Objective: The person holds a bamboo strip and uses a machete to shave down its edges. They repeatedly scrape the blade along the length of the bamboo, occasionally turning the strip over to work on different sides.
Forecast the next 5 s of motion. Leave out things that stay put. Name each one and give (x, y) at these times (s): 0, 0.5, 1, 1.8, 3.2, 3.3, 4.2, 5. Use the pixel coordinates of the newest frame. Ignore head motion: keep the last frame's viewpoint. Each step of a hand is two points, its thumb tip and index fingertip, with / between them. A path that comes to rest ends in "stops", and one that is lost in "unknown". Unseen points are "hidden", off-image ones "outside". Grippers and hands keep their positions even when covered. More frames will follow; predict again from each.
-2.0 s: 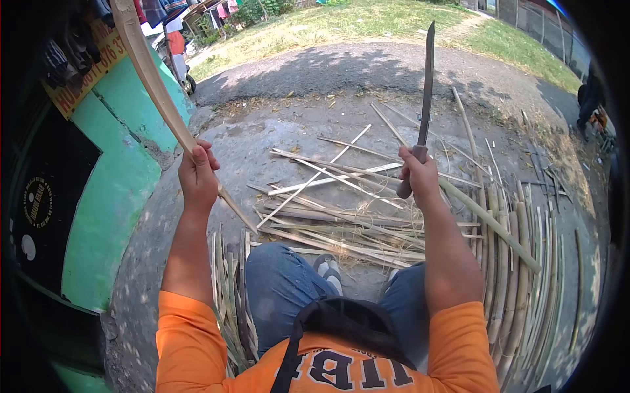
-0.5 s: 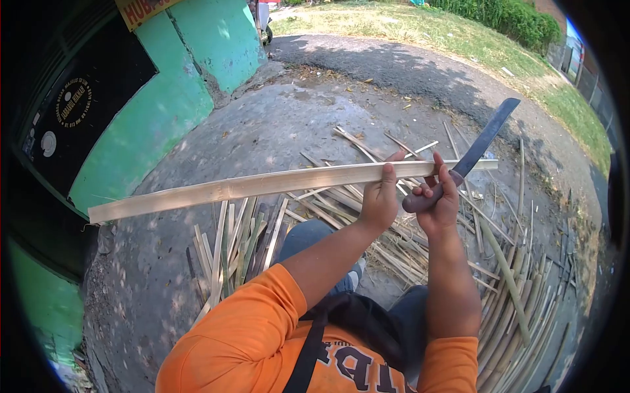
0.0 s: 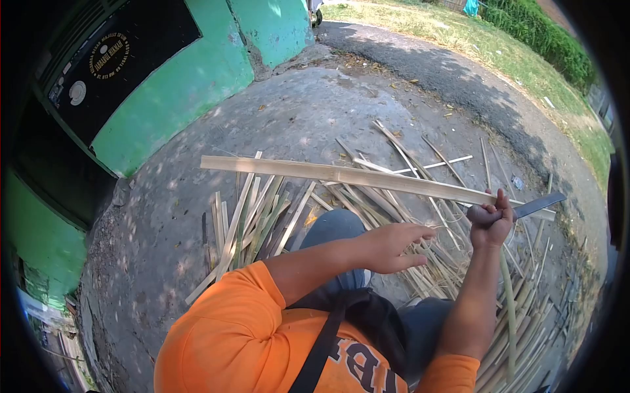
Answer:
long pale bamboo strip: (379, 181) (359, 212) (375, 253) (386, 264) (414, 174) (421, 172) stops
machete: (522, 210) (533, 224) (547, 231) (557, 242) (332, 206) (337, 205) (356, 202) (369, 194)
left hand: (423, 261)/(429, 235) (230, 242)/(224, 192) (250, 281)/(259, 265) (269, 320)/(258, 305) (356, 256)/(341, 248) stops
right hand: (507, 197)/(499, 188) (520, 215)/(512, 209) (532, 224)/(524, 217) (541, 233)/(535, 228) (388, 250)/(396, 248) (397, 245)/(404, 242) (424, 233)/(428, 234) (424, 237)/(428, 237)

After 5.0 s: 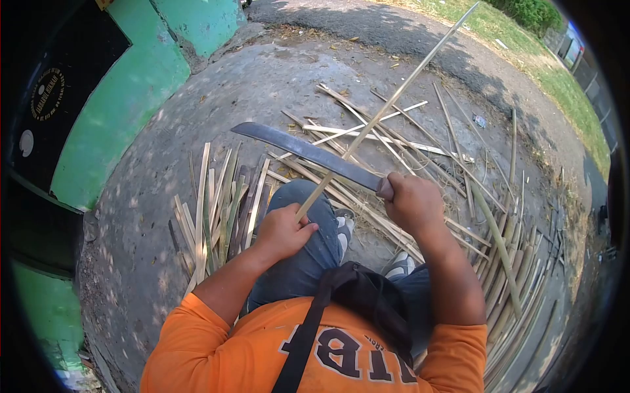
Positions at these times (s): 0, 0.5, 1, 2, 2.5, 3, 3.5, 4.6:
long pale bamboo strip: (374, 121) (377, 126) (382, 123) (374, 110) (378, 112) (367, 114) (382, 116) (385, 114)
machete: (317, 155) (328, 152) (349, 133) (333, 155) (315, 195) (314, 167) (360, 126) (348, 136)
right hand: (389, 190)/(394, 188) (397, 188)/(400, 186) (412, 177)/(414, 176) (401, 195)/(411, 187) (386, 216)/(396, 198) (380, 203)/(389, 184) (423, 171)/(432, 169) (418, 167)/(429, 167)

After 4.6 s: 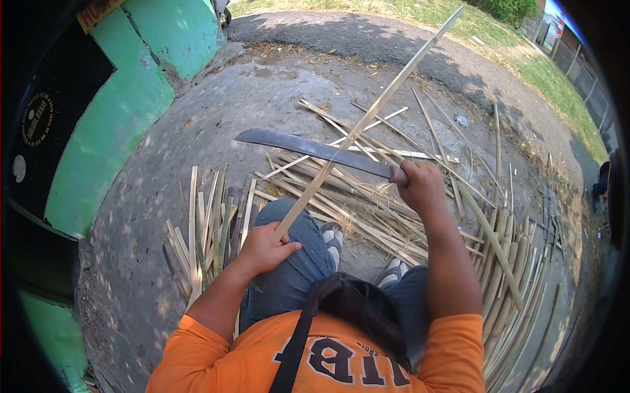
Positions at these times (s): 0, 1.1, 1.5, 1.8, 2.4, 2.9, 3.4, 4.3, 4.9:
long pale bamboo strip: (359, 128) (367, 125) (377, 134) (372, 128) (367, 124) (374, 124) (374, 122) (372, 125) (380, 127)
machete: (325, 152) (334, 129) (308, 174) (320, 146) (314, 152) (327, 133) (335, 128) (339, 127) (344, 124)
right hand: (396, 176)/(407, 174) (405, 169)/(409, 165) (391, 176)/(397, 175) (399, 173)/(406, 171) (392, 178)/(398, 176) (403, 171)/(408, 168) (409, 163)/(415, 163) stops

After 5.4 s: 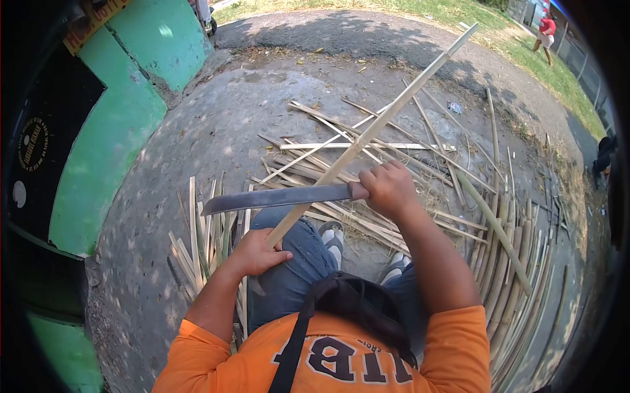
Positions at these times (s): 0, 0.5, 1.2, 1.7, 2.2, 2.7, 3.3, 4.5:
long pale bamboo strip: (369, 134) (361, 127) (376, 118) (387, 118) (386, 117) (381, 121) (376, 126) (372, 124)
machete: (290, 196) (277, 219) (286, 194) (324, 150) (347, 115) (314, 159) (296, 193) (294, 189)
right hand: (360, 182)/(371, 181) (349, 201)/(355, 200) (361, 189)/(366, 187) (389, 174)/(395, 172) (406, 156)/(414, 160) (391, 165)/(397, 166) (370, 183)/(373, 182) (367, 186)/(369, 186)

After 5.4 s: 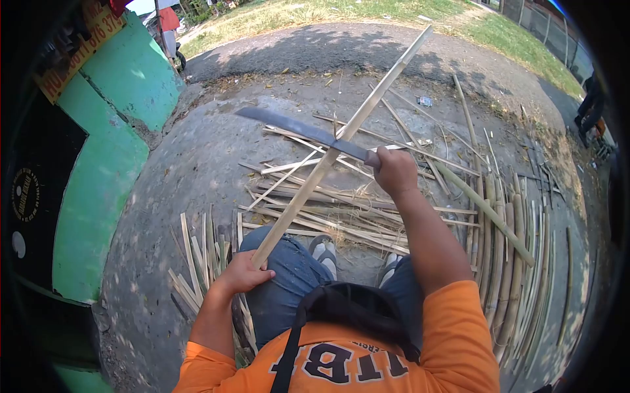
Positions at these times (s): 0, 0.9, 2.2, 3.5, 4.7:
long pale bamboo strip: (340, 144) (336, 125) (305, 150) (299, 168) (297, 168)
machete: (313, 133) (309, 111) (263, 208) (265, 203) (257, 232)
left hand: (275, 274)/(264, 271) (256, 292)/(249, 275) (272, 317)/(262, 309) (265, 328)/(251, 332) (261, 308)/(260, 316)
right hand: (375, 157)/(380, 161) (379, 155)/(389, 155) (339, 201)/(342, 196) (332, 206)/(336, 201) (315, 231)/(325, 222)

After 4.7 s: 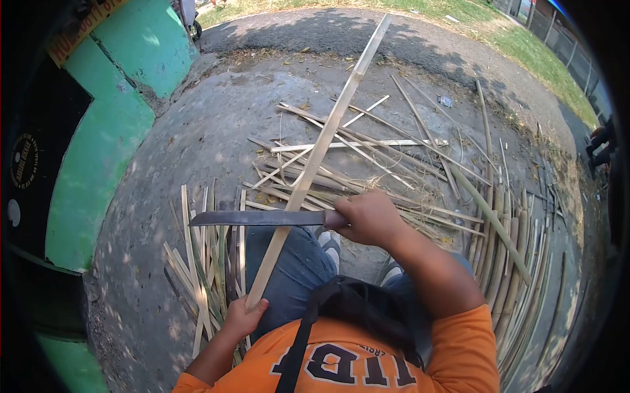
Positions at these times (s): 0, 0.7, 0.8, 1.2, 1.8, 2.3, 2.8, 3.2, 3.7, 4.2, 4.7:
long pale bamboo strip: (318, 152) (317, 151) (318, 156) (316, 162) (327, 154) (325, 159) (328, 158) (333, 159) stops
machete: (271, 218) (294, 166) (299, 169) (294, 178) (301, 160) (278, 205) (267, 228) (313, 144) (324, 135) (280, 216) (284, 189)
right hand: (335, 224)/(346, 215) (364, 196)/(372, 189) (363, 202)/(369, 193) (365, 193)/(370, 188) (367, 181)/(374, 180) (351, 200)/(355, 195) (336, 215)/(344, 212) (372, 178)/(377, 176) (380, 175)/(385, 171) (351, 206)/(355, 201) (357, 198)/(361, 195)

